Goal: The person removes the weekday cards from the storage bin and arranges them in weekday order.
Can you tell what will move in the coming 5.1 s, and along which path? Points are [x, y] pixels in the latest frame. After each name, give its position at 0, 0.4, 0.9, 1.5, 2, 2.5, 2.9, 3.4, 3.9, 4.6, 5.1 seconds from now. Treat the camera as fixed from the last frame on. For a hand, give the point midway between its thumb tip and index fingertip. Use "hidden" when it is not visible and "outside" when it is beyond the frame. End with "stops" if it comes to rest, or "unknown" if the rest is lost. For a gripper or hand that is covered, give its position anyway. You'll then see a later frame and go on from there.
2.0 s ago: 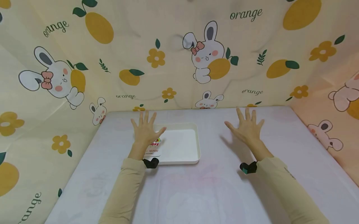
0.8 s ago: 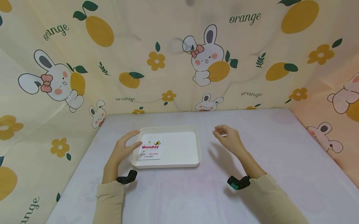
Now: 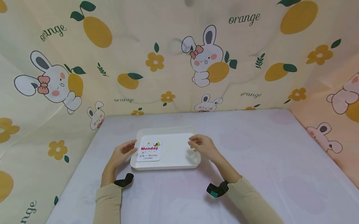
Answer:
Monday flashcard: [149, 152] [149, 152] [149, 152] [149, 152] [149, 152] [149, 150] [150, 150] [150, 151] [153, 149] [166, 146] [176, 142]
right hand: [192, 141] [180, 146] [171, 148] [166, 148] [164, 149] [163, 150] [163, 149] [163, 148] [167, 147] [180, 143] [191, 139]

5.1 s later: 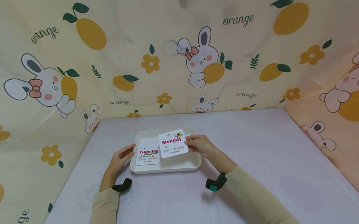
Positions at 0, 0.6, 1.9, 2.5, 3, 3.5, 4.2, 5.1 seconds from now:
Monday flashcard: [173, 144] [185, 138] [204, 130] [210, 130] [211, 130] [211, 131] stops
right hand: [188, 141] [199, 136] [217, 129] [224, 129] [225, 129] stops

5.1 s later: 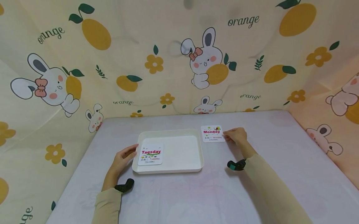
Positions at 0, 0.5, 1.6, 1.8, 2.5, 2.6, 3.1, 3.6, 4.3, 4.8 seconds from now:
right hand: [228, 133] [221, 136] [195, 144] [190, 145] [172, 150] [171, 151] [167, 153] [166, 153] [164, 156] [164, 156]

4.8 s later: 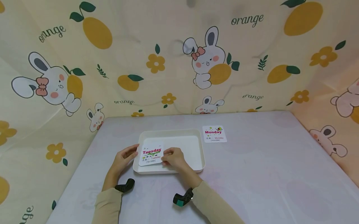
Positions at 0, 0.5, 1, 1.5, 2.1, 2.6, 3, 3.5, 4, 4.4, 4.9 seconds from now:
Tuesday flashcard: [151, 155] [151, 154] [153, 151] [159, 146] [170, 143] [180, 139] [190, 136] [200, 134] [211, 132] [219, 130] [226, 130]
right hand: [165, 157] [165, 156] [167, 153] [174, 149] [186, 146] [197, 142] [206, 140] [217, 137] [227, 136] [235, 134] [241, 135]

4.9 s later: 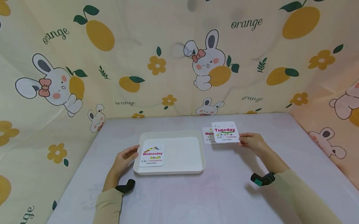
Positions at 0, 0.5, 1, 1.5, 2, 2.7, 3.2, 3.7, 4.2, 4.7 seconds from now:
Tuesday flashcard: [225, 132] [233, 132] [239, 132] stops
right hand: [241, 137] [249, 137] [254, 137] [256, 138] [256, 138] [256, 138] [257, 139] [251, 140] [232, 143] [217, 146]

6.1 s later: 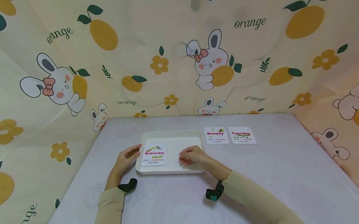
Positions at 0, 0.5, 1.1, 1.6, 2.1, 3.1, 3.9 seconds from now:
right hand: [183, 156] [173, 155] [170, 155] [167, 155] [167, 155] [167, 153] [174, 153]

